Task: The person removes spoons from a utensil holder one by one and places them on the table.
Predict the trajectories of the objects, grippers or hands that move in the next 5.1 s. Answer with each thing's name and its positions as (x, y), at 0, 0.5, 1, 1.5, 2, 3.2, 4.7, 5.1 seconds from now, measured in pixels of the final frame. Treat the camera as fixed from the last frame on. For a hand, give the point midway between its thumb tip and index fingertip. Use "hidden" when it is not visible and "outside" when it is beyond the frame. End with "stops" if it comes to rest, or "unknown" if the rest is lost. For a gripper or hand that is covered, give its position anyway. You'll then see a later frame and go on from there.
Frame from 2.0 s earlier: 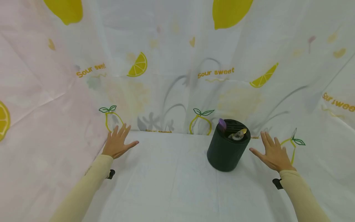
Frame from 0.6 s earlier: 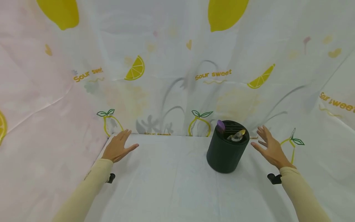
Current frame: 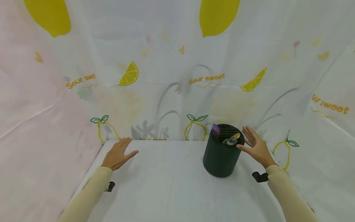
left hand: (130, 146) (131, 148) (133, 150) (137, 152) (140, 152) (188, 131) (210, 129) (210, 127)
right hand: (240, 135) (236, 137) (234, 136) (235, 137) (232, 138) stops

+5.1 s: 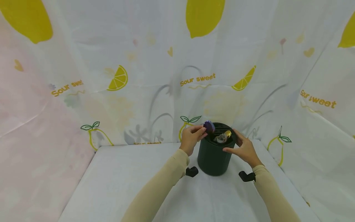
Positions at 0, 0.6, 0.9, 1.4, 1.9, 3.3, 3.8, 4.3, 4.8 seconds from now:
purple long-handled spoon: (208, 128) (208, 122) (206, 119) (195, 115) (179, 125) (173, 162) (172, 166) (172, 170) (172, 172)
left hand: (203, 128) (201, 118) (198, 113) (185, 103) (173, 110) (168, 146) (167, 150) (169, 155) (171, 159)

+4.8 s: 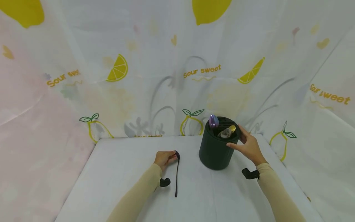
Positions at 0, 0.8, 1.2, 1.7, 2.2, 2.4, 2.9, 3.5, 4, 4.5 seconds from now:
purple long-handled spoon: (177, 171) (177, 175) (178, 184) stops
left hand: (172, 153) (169, 157) (167, 159) (164, 158) (169, 146) (175, 141) (197, 137) (213, 135) (220, 137) (221, 135)

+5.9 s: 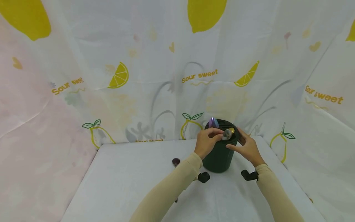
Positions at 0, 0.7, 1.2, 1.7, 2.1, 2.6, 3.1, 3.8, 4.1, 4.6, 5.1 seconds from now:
silver spoon with black patterned handle: (227, 134) (227, 128) (226, 124) (224, 119) (215, 119) (198, 125) (187, 134) (176, 142) (172, 148) (164, 157) (160, 164)
left hand: (221, 135) (222, 125) (219, 118) (216, 110) (204, 109) (185, 114) (172, 121) (161, 127) (158, 132) (153, 139) (152, 145)

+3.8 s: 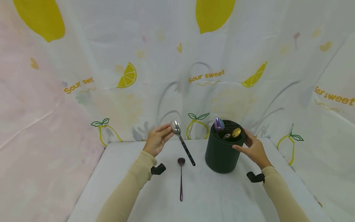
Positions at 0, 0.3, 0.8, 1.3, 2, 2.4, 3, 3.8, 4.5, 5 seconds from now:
silver spoon with black patterned handle: (183, 142) (184, 146) (176, 153) (169, 159) (164, 160) (163, 160) (167, 161) (166, 166) (173, 177) (173, 177)
left hand: (168, 127) (164, 131) (160, 138) (158, 144) (159, 150) (160, 151) (163, 153) (162, 155) (160, 158) (153, 157)

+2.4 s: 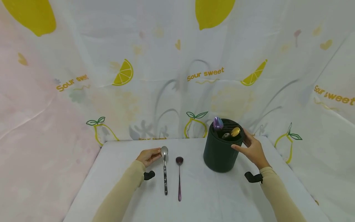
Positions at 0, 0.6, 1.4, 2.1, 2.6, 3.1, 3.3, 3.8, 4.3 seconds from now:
silver spoon with black patterned handle: (165, 170) (168, 171) (167, 174) (175, 187) stops
left hand: (157, 150) (160, 153) (159, 154) (158, 157) (151, 156) (165, 141) (177, 136) (202, 136) (211, 136)

